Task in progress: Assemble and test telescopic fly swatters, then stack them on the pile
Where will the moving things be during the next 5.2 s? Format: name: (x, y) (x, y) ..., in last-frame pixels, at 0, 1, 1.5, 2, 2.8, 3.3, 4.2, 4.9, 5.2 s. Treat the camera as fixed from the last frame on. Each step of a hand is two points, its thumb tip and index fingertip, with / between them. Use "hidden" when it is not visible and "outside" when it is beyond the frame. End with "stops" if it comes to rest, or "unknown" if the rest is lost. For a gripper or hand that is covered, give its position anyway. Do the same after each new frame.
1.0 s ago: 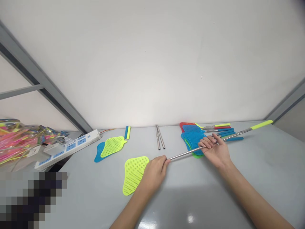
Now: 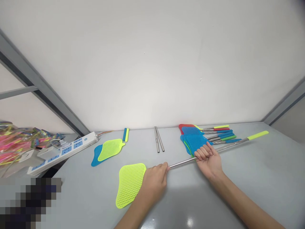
neon yellow fly swatter with metal shaft: (186, 162) (186, 163) (185, 163) (184, 164) (179, 164) (180, 163) (178, 167) (182, 164) (182, 164)
left hand: (167, 168)/(165, 175) (169, 170)/(167, 176) (168, 170)/(166, 176) (167, 169)/(166, 176) (170, 167)/(160, 177) (171, 167)/(162, 169) (168, 170)/(163, 173) (170, 169)/(165, 174) (171, 168)/(166, 175)
right hand: (207, 143)/(211, 155) (204, 145)/(207, 158) (202, 146)/(206, 158) (202, 147)/(204, 159) (196, 148)/(197, 157) (198, 147)/(198, 158) (196, 150)/(195, 160) (195, 147)/(195, 156) (193, 148)/(195, 156)

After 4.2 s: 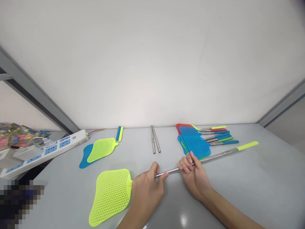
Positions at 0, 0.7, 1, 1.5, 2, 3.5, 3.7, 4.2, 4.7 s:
neon yellow fly swatter with metal shaft: (174, 170) (179, 167) (179, 166) (179, 166) (178, 166) (174, 168) (175, 169) (176, 173) (179, 176)
left hand: (163, 172)/(158, 176) (166, 172)/(161, 177) (167, 170)/(161, 178) (168, 170)/(162, 180) (167, 169)/(161, 179) (168, 171)/(162, 175) (170, 173)/(161, 175) (172, 175)/(163, 179) (177, 180)/(168, 183)
right hand: (194, 152)/(193, 162) (193, 149)/(192, 158) (191, 149)/(192, 158) (191, 149)/(192, 156) (195, 147)/(195, 148) (191, 150)/(194, 155) (191, 152)/(194, 157) (189, 156)/(191, 163) (185, 161)/(188, 168)

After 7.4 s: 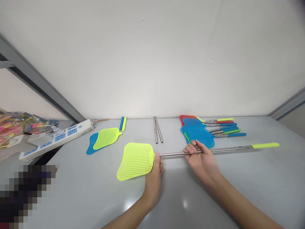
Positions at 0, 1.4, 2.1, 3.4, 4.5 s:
neon yellow fly swatter with metal shaft: (188, 153) (167, 163) (165, 161) (168, 165) (171, 169)
left hand: (160, 154)/(159, 165) (162, 159)/(170, 174) (165, 156)/(167, 179) (167, 160)/(169, 183) (170, 163)/(169, 186)
right hand: (197, 141)/(198, 144) (182, 150)/(172, 158) (181, 154)/(188, 174) (179, 158)/(187, 179) (176, 163)/(188, 184)

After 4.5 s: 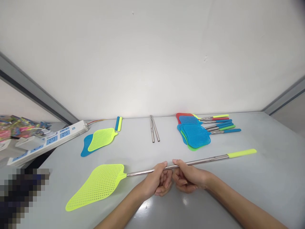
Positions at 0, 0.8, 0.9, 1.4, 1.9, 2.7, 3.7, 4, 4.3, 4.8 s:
neon yellow fly swatter with metal shaft: (168, 168) (168, 163) (168, 163) (167, 163) (167, 160) (173, 155) (175, 153) (176, 155) (176, 153) (165, 159)
left hand: (167, 162)/(166, 185) (167, 156)/(169, 176) (166, 155)/(169, 175) (167, 156)/(169, 172) (161, 153)/(159, 168) (141, 151)/(157, 165) (146, 147)/(156, 164) (137, 147)/(151, 160) (138, 146)/(149, 158) (125, 143)/(138, 146)
right hand: (172, 161)/(184, 182) (174, 154)/(181, 176) (172, 154)/(180, 174) (171, 160)/(176, 174) (177, 156)/(180, 169) (186, 149)/(188, 163) (184, 148)/(185, 161) (184, 148)/(183, 164) (187, 142)/(185, 163) (173, 155)/(172, 175)

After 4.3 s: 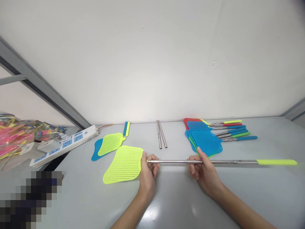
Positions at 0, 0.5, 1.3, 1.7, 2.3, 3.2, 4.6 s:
neon yellow fly swatter with metal shaft: (186, 162) (174, 167) (169, 170) (170, 169) (172, 171) (176, 173) (185, 178)
left hand: (146, 152)/(157, 166) (134, 148)/(146, 152) (141, 146)/(150, 142) (138, 147)/(144, 143) (137, 149)/(150, 150) (139, 156)/(154, 155) (147, 164)/(164, 165)
right hand: (198, 150)/(196, 173) (182, 163)/(182, 186) (178, 170)/(177, 189) (180, 168)/(178, 188) (182, 171)/(182, 192) (183, 171)/(186, 193) (182, 171)/(184, 196)

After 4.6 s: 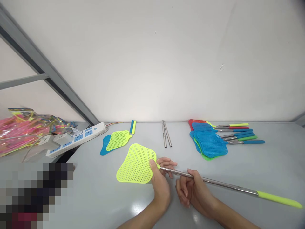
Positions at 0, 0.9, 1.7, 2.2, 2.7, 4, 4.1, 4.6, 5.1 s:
neon yellow fly swatter with metal shaft: (190, 175) (193, 169) (193, 169) (196, 170) (202, 174) (199, 165) (198, 165) (190, 155) (188, 154)
left hand: (154, 160)/(169, 162) (157, 157)/(170, 166) (159, 155)/(164, 169) (162, 157)/(167, 172) (166, 163)/(171, 179) (168, 158)/(173, 174) (167, 158)/(173, 174) (158, 151)/(164, 164) (159, 152)/(164, 163)
right hand: (186, 168)/(188, 193) (188, 160)/(184, 181) (190, 161)/(184, 188) (193, 160)/(186, 193) (190, 165)/(186, 198) (191, 155)/(200, 173) (192, 154)/(199, 171) (205, 144)/(197, 158) (218, 139)/(217, 145)

